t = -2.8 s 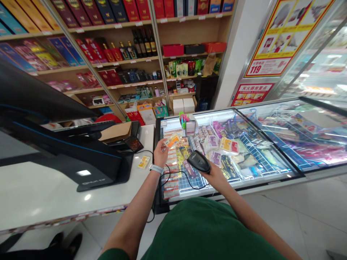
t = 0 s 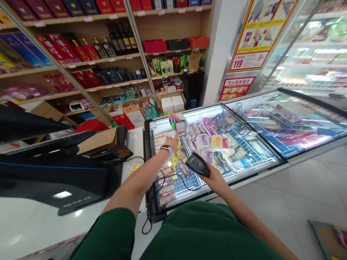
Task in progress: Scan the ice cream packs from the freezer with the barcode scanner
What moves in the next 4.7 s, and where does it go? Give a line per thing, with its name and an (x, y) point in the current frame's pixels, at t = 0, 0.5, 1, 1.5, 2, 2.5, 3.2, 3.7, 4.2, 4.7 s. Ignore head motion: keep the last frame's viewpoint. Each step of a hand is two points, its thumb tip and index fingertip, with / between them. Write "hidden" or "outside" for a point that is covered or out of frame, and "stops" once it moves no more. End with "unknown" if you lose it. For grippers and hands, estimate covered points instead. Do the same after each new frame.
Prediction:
black corded barcode scanner: (198, 165) (204, 163) (204, 162) (205, 163) (207, 165) (212, 165) (210, 165) (209, 165) stops
yellow ice cream pack: hidden hidden hidden hidden (184, 147) (200, 153) (208, 154) stops
right hand: (198, 174)/(198, 165) (204, 171)/(204, 162) (203, 170)/(203, 161) (204, 171)/(204, 162) (208, 174)/(207, 165) (211, 175)/(211, 164) (210, 174)/(210, 167) (207, 174)/(208, 165) stops

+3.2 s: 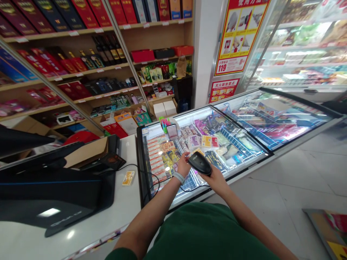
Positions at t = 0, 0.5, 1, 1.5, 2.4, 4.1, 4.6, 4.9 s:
black corded barcode scanner: (200, 164) (198, 164) (198, 164) (196, 164) (191, 164) stops
yellow ice cream pack: (128, 178) (128, 178) (128, 178) (128, 178) (128, 178) (140, 170) (154, 171) (156, 172)
right hand: (200, 172)/(200, 166) (197, 172)/(198, 164) (197, 173)/(197, 163) (196, 173)/(196, 165) (192, 173)/(191, 165) stops

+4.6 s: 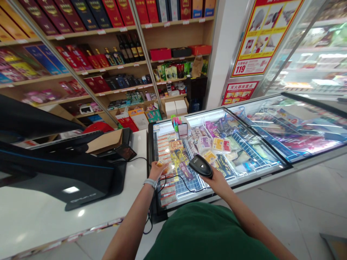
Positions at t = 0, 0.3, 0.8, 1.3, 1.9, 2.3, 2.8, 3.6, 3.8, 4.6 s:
black corded barcode scanner: (201, 166) (202, 166) (201, 166) (201, 168) (200, 167) (200, 168) (199, 168) (190, 172) (187, 176) (187, 179)
yellow ice cream pack: (164, 167) (166, 168) (170, 166) (172, 162) (171, 152) (169, 150) (157, 151) (147, 158) (143, 163) (142, 165)
left hand: (168, 163)/(160, 162) (168, 161)/(164, 164) (167, 162)/(167, 165) (171, 166)/(168, 166) (171, 157)/(168, 158) (169, 154)/(163, 148) (168, 157)/(162, 147) (164, 164)/(159, 153) (162, 165)/(158, 154) (162, 165)/(158, 154)
right hand: (200, 175)/(201, 167) (201, 175)/(202, 167) (201, 176)/(202, 168) (200, 176)/(201, 168) (199, 176)/(200, 167) (200, 177)/(200, 168) (197, 176)/(198, 168) (189, 181)/(191, 174) (186, 185)/(189, 175) (186, 189)/(189, 180)

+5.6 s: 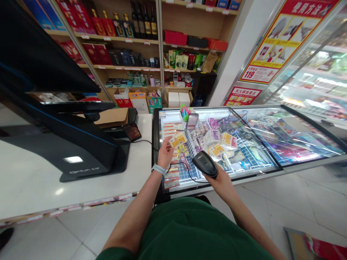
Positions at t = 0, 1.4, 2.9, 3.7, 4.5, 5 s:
black corded barcode scanner: (205, 164) (206, 164) (200, 155) (211, 159) (227, 163) (228, 161)
yellow ice cream pack: (178, 140) (178, 141) (175, 136) (195, 137) (214, 135) (214, 136)
left hand: (174, 148)/(172, 137) (175, 149)/(172, 138) (173, 143)/(170, 133) (193, 145)/(189, 134) (216, 142)/(210, 133) (213, 143)/(208, 135)
right hand: (205, 173)/(206, 165) (207, 173)/(207, 165) (200, 163)/(201, 155) (210, 167)/(211, 159) (225, 170)/(225, 164) (225, 167)/(226, 163)

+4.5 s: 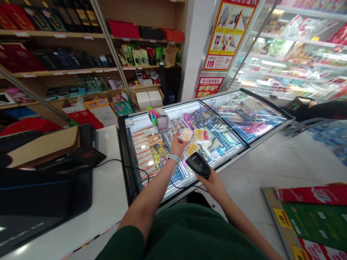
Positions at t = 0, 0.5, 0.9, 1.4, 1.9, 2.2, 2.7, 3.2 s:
black corded barcode scanner: (198, 165) (199, 163) (207, 157) (188, 157) (166, 171) (165, 170) (157, 172) (147, 198)
left hand: (188, 142)/(181, 134) (185, 145)/(179, 137) (163, 177)/(165, 169) (129, 211)/(134, 207) (116, 225)/(117, 207) (164, 188)/(161, 170) (164, 183)/(163, 179) (152, 210)/(151, 203)
right hand: (197, 174)/(198, 166) (197, 171)/(198, 164) (202, 164)/(201, 161) (187, 167)/(186, 157) (159, 174)/(163, 168) (153, 183)/(157, 174) (168, 182)/(165, 176) unknown

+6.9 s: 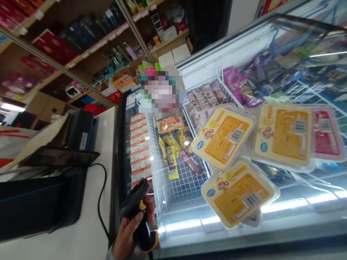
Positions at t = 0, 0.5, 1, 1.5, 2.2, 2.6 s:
black corded barcode scanner: (137, 209) (136, 212) (108, 246) outside outside outside
yellow ice cream pack: (239, 194) (239, 194) (239, 194) (239, 194) (238, 259) (160, 255)
left hand: (143, 211)/(147, 201) (143, 214)/(148, 201) (115, 259)/(126, 225) outside outside outside/(133, 242)

